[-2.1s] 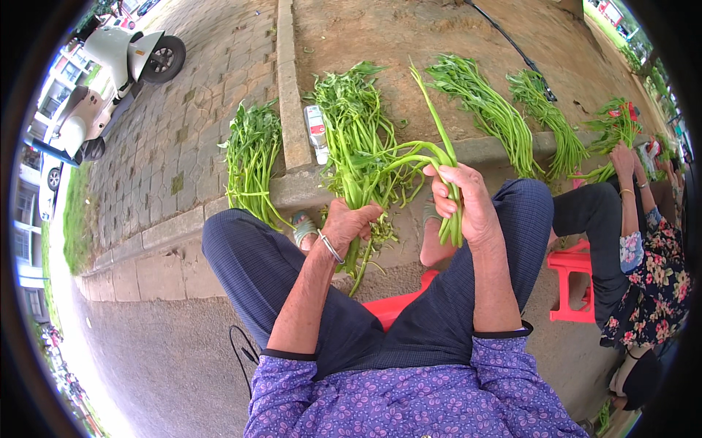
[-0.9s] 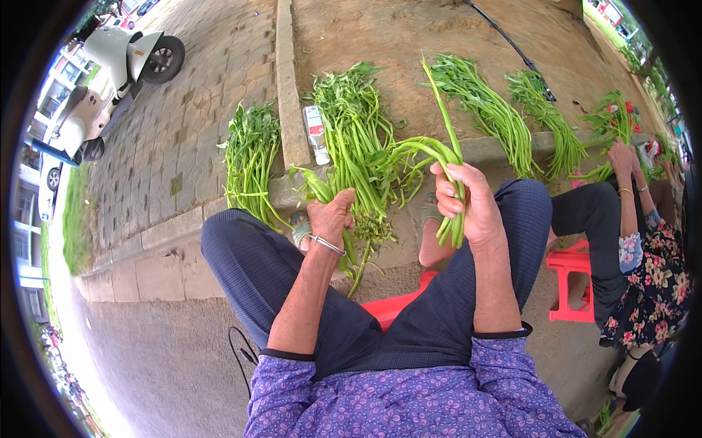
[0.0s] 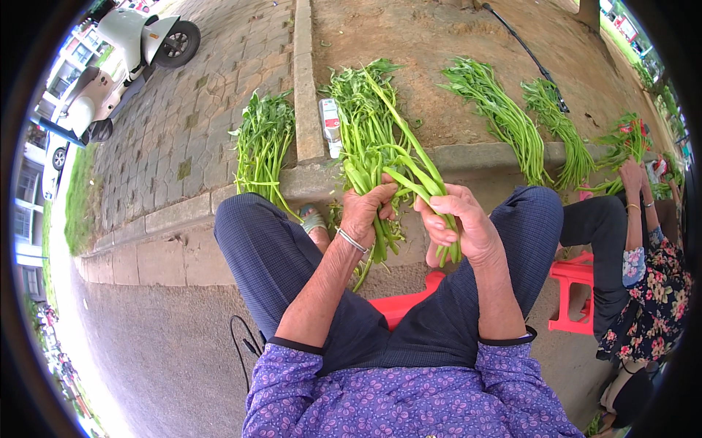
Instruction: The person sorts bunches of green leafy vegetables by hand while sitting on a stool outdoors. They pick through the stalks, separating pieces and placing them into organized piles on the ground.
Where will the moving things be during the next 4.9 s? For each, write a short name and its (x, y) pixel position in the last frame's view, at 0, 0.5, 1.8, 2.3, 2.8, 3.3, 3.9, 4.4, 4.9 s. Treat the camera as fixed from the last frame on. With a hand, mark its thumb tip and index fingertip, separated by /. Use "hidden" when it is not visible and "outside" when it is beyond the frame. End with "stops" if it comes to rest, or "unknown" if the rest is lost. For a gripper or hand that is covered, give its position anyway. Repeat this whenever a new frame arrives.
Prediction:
bunch of long green leafy stalks: (429, 184) (446, 169) (451, 166) (441, 170) (457, 155) (460, 153) (457, 155) (463, 168) (463, 172)
handful of short green stem pieces: (369, 201) (364, 208) (354, 205) (346, 204) (339, 203) (347, 208) (347, 210) (342, 193) (354, 200)
left hand: (393, 185)/(391, 180) (396, 194)/(393, 198) (378, 192)/(375, 196) (365, 188)/(362, 192) (357, 185)/(354, 186) (355, 174)/(361, 182) (360, 177)/(363, 179) (362, 173)/(361, 173) (377, 188)/(378, 184)
right hand: (439, 199)/(422, 207) (459, 183)/(441, 190) (461, 179)/(444, 187) (453, 183)/(440, 191) (480, 172)/(461, 177) (483, 171)/(465, 174) (483, 177)/(464, 184) (500, 199)/(482, 211) (490, 194)/(473, 206)

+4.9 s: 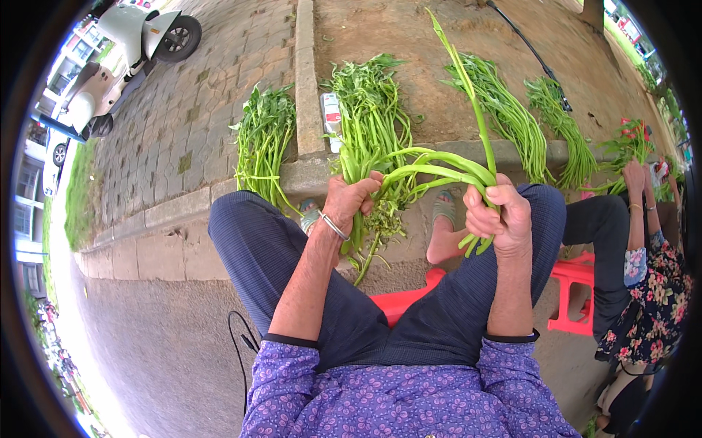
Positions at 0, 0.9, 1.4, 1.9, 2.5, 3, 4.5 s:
bunch of long green leafy stalks: (465, 168) (465, 171) (469, 164) (467, 165) (466, 169) (476, 159) (491, 136)
handful of short green stem pieces: (354, 195) (371, 206) (364, 210) (365, 212) (373, 210) (359, 198) (350, 208)
left hand: (378, 183)/(379, 178) (398, 207)/(402, 202) (391, 193)/(393, 195) (397, 204)/(400, 202) (398, 215)/(395, 216) (377, 204)/(374, 205) (377, 192)/(374, 192)
right hand: (493, 190)/(475, 202) (494, 190)/(475, 206) (496, 187)/(476, 196) (495, 186)/(475, 195) (491, 186)/(473, 194) (505, 175)/(489, 183) (522, 158)/(502, 155)

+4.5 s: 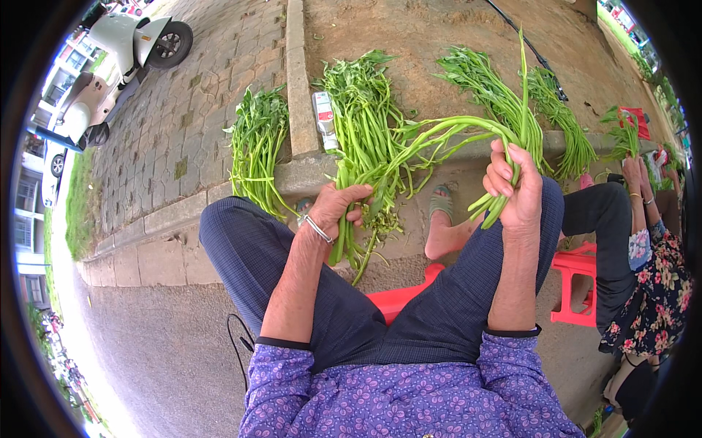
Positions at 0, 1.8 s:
handful of short green stem pieces: (343, 206) (357, 212)
left hand: (370, 188)/(367, 188) (388, 203)/(387, 203)

